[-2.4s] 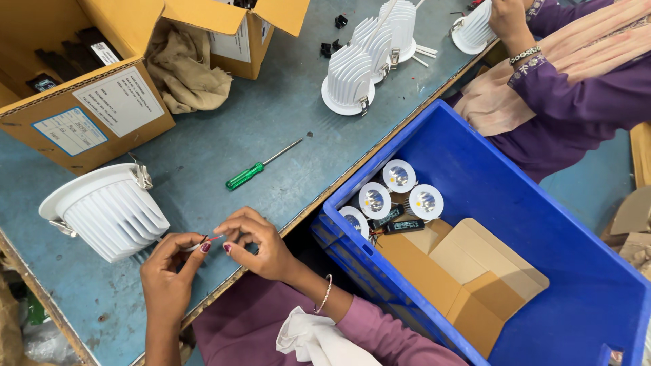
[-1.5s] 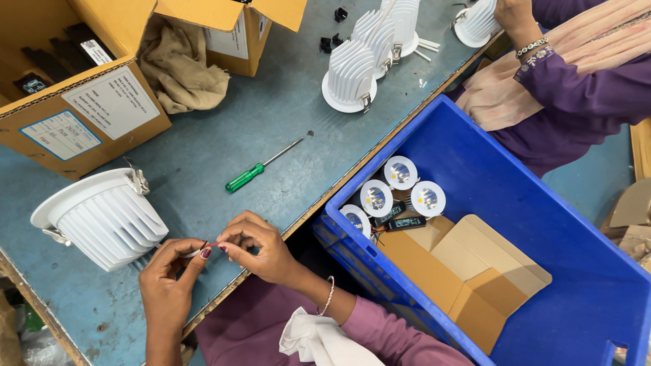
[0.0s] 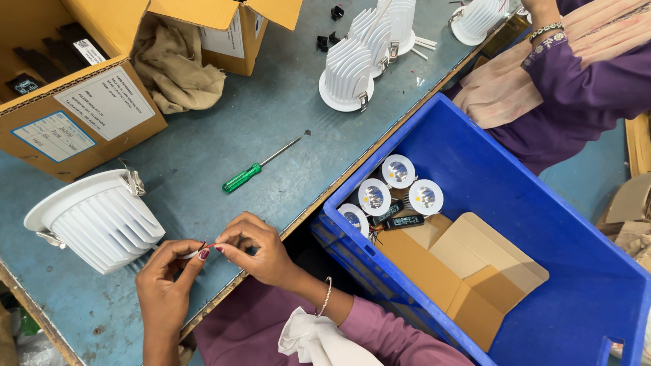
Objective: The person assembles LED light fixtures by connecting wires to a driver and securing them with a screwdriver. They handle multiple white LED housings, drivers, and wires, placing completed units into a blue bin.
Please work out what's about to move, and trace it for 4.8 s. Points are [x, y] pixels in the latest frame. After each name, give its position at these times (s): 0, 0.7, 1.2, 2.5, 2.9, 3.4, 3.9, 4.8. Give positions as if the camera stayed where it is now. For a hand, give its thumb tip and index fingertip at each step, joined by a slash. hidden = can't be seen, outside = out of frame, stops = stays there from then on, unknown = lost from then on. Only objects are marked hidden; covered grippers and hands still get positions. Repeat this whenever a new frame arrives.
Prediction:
white cable with red and black wire ends: [199, 250] [200, 251] [201, 249] [211, 258] [201, 259] [193, 249] [195, 245] [197, 244]
left hand: [204, 255]/[201, 245] [205, 255]/[202, 246] [205, 253]/[202, 246] [210, 268]/[207, 258] [196, 268]/[192, 265] [185, 252]/[183, 251] [187, 249]/[183, 247] [188, 249]/[184, 246]
right hand: [222, 247]/[220, 242] [224, 245]/[224, 245] [227, 235]/[226, 231] [228, 250]/[226, 243] [228, 249]/[228, 248] [227, 245]/[227, 247] [226, 248]/[220, 234] [228, 242]/[226, 237]

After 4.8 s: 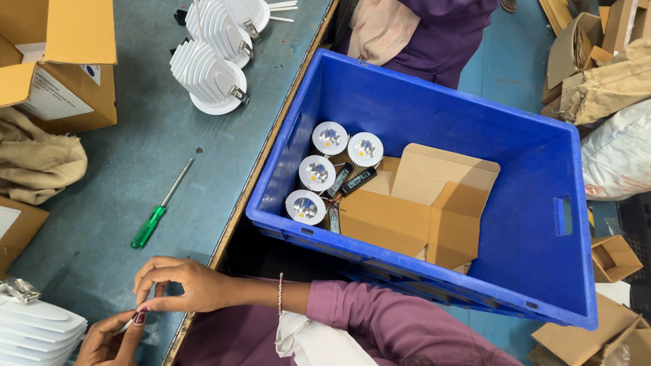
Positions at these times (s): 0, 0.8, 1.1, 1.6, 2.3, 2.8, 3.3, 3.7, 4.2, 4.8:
left hand: [139, 322]/[133, 321] [139, 319]/[134, 320] [138, 321]/[136, 322] [135, 316]/[135, 316] [134, 308]/[135, 309] [133, 308]/[134, 309] [137, 311]/[139, 311] [136, 311]/[137, 313] stops

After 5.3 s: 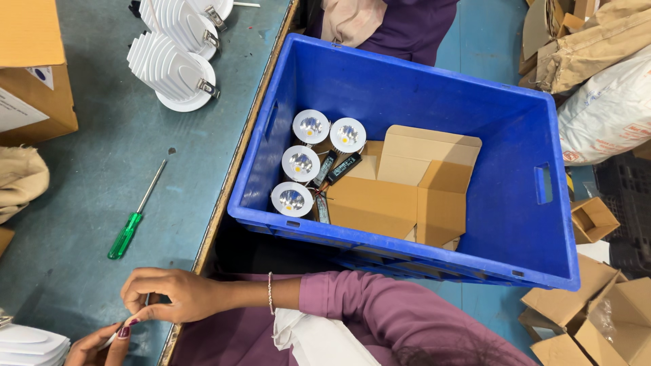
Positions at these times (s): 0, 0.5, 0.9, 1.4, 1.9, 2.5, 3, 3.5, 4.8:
white cable with red and black wire ends: [118, 331] [119, 330] [118, 330] [114, 336] [115, 335] [114, 337] [116, 334] [102, 339] [108, 325]
left hand: [123, 329]/[118, 333] [126, 328]/[125, 329] [124, 330]/[122, 333] [124, 329]/[125, 326] [125, 327]/[126, 326] [123, 329]/[124, 329] [121, 334]/[115, 331] [114, 337]/[107, 334] [118, 325]/[108, 319]
right hand: [136, 321]/[143, 315] [138, 319]/[146, 312] [137, 313]/[144, 306] [135, 333]/[122, 317] [134, 329]/[131, 321] [132, 327]/[139, 319] [133, 317]/[141, 310] [120, 320]/[119, 320] outside

